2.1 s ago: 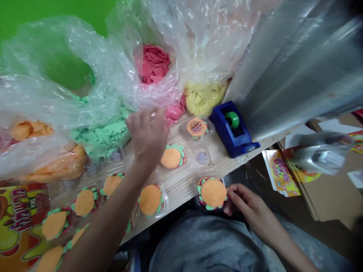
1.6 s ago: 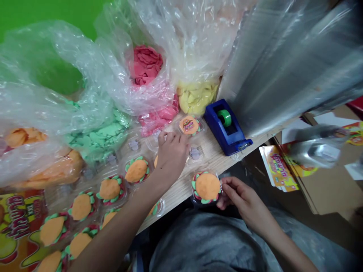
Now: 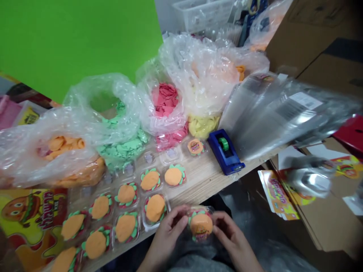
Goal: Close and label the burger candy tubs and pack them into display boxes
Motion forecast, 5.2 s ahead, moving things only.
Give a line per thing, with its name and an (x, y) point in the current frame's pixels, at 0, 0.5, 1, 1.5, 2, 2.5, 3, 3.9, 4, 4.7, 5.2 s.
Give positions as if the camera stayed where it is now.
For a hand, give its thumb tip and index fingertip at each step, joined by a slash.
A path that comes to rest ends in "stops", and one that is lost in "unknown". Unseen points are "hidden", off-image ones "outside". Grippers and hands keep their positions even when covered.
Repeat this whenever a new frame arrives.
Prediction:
clear plastic tub with burger candy: (201, 224) (197, 246) (203, 246) (202, 249) (201, 238) (193, 248) (194, 251) (200, 233) (199, 229) (208, 259) (214, 261)
left hand: (188, 217)/(191, 209) (183, 241)/(191, 241) (193, 227)/(200, 233) (195, 238)/(198, 241) (197, 223)/(202, 231) (185, 226)/(188, 235) (188, 245)/(194, 247) (187, 220)/(186, 217) (187, 217)/(188, 216) (204, 241)/(202, 245) (201, 247)/(203, 256)
right hand: (213, 224)/(210, 220) (208, 236)/(200, 233) (211, 232)/(207, 232) (209, 237)/(207, 243) (209, 232)/(208, 236) (204, 248)/(201, 240) (203, 252)/(201, 252) (220, 237)/(215, 234) (218, 241)/(213, 234) (218, 255)/(210, 247) (222, 253)/(217, 255)

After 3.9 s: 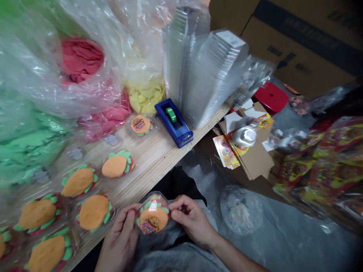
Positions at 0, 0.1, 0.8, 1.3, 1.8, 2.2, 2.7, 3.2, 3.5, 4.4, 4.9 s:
clear plastic tub with burger candy: (153, 216) (153, 213) (164, 236) (169, 235) (152, 214) (157, 237) (156, 231) (144, 210) (148, 204) (144, 198) (134, 190)
left hand: (136, 210)/(139, 207) (137, 207)/(142, 204) (159, 221)/(158, 225) (157, 228)/(159, 236) (130, 214)/(136, 213) (147, 230)/(152, 237) (140, 229)/(146, 227) (140, 248)/(132, 188) (148, 235)/(125, 196) (138, 201)/(135, 182) (114, 189)/(120, 172)
right hand: (171, 211)/(170, 210) (170, 216)/(168, 210) (172, 228)/(166, 223) (174, 225)/(172, 228) (168, 207)/(165, 206) (163, 222)/(160, 226) (168, 212)/(169, 219) (173, 184)/(172, 186) (176, 166)/(171, 166) (192, 140)/(193, 144) (184, 169)/(187, 176)

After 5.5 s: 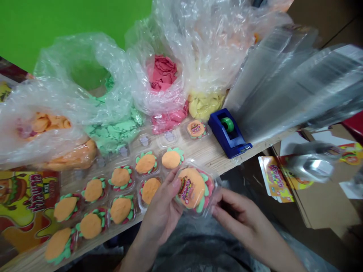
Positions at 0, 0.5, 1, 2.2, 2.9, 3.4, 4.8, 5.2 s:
clear plastic tub with burger candy: (194, 189) (210, 181) (215, 172) (192, 125) stops
clear plastic tub with burger candy: (172, 159) (172, 159) (172, 159) (172, 159) (180, 172) (183, 175) stops
left hand: (178, 178)/(185, 167) (206, 177)/(203, 163) (206, 136)/(196, 123) (193, 114)/(189, 122) (171, 143)/(172, 141) (181, 186)/(189, 159) (175, 163)/(180, 149) (183, 176)/(183, 155)
right hand: (210, 208)/(212, 218) (225, 184)/(218, 167) (226, 161)/(215, 158) unknown

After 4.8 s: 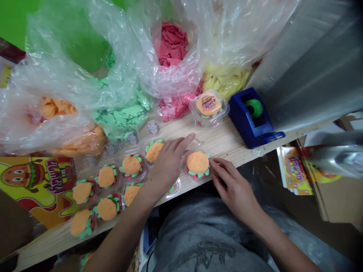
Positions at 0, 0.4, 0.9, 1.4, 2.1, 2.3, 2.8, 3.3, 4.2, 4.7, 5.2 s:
clear plastic tub with burger candy: (198, 164) (199, 165) (198, 165) (198, 165) (197, 167) (197, 167) (198, 167) (198, 167) (199, 167) (201, 166) (212, 190)
left hand: (189, 153)/(194, 137) (198, 167)/(198, 144) (185, 172)/(195, 153) (192, 176)/(196, 155) (193, 187)/(196, 163) (198, 189)/(197, 163) (198, 183)/(197, 165) (198, 180)/(198, 163) (203, 181)/(199, 159) (192, 179)/(196, 160) (182, 193)/(188, 183)
right hand: (215, 176)/(208, 162) (212, 177)/(208, 165) (210, 176)/(209, 163) (210, 176)/(207, 163) (217, 170)/(212, 163) (215, 166)/(208, 159) (211, 162)/(208, 159) (212, 160)/(214, 165) (207, 177)/(209, 159) (217, 170)/(212, 160) (233, 196)/(228, 179)

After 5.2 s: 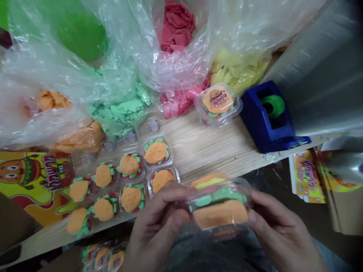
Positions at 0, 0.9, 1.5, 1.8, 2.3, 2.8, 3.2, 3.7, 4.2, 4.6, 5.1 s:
clear plastic tub with burger candy: (218, 206) (212, 237) (211, 242) (215, 223) (211, 239) (207, 219) (207, 218) (209, 215) (212, 218) (201, 210) (209, 211)
left hand: (182, 213)/(190, 199) (200, 229)/(206, 234) (198, 227)/(204, 232) (188, 217)/(195, 205) (181, 222)/(193, 217) (171, 203)/(179, 194) (183, 224)/(183, 196) (190, 224)/(190, 204) (192, 239)/(185, 203) (183, 216)/(176, 182) (181, 229)/(188, 197)
right hand: (243, 215)/(240, 195) (227, 237)/(219, 233) (224, 235)/(218, 236) (241, 221)/(235, 212) (242, 242)/(232, 219) (230, 227)/(223, 201) (231, 231)/(221, 208) (240, 228)/(226, 208) (259, 237)/(240, 214) (233, 227)/(223, 204) (263, 223)/(230, 212)

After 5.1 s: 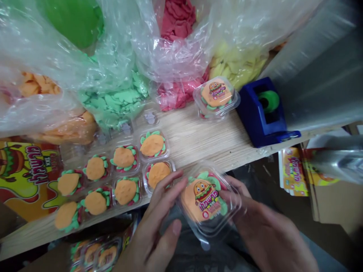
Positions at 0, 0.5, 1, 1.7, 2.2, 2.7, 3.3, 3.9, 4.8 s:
clear plastic tub with burger candy: (206, 199) (210, 201) (207, 187) (196, 189) (197, 197) (197, 199) (195, 193) (195, 187) (189, 190)
left hand: (178, 217)/(186, 186) (177, 204)/(178, 186) (175, 213)/(171, 196) (173, 198)/(176, 179) (211, 212)/(206, 195) (210, 209)/(209, 188) (213, 221)/(199, 187) (182, 212)/(182, 191) (141, 187)/(181, 183)
right hand: (257, 207)/(227, 199) (245, 204)/(238, 195) (241, 199)/(231, 194) (222, 186)/(213, 172) (220, 200)/(219, 175) (219, 203)/(217, 178) (216, 198)/(213, 175) (217, 185)/(207, 168) (201, 193)/(205, 174)

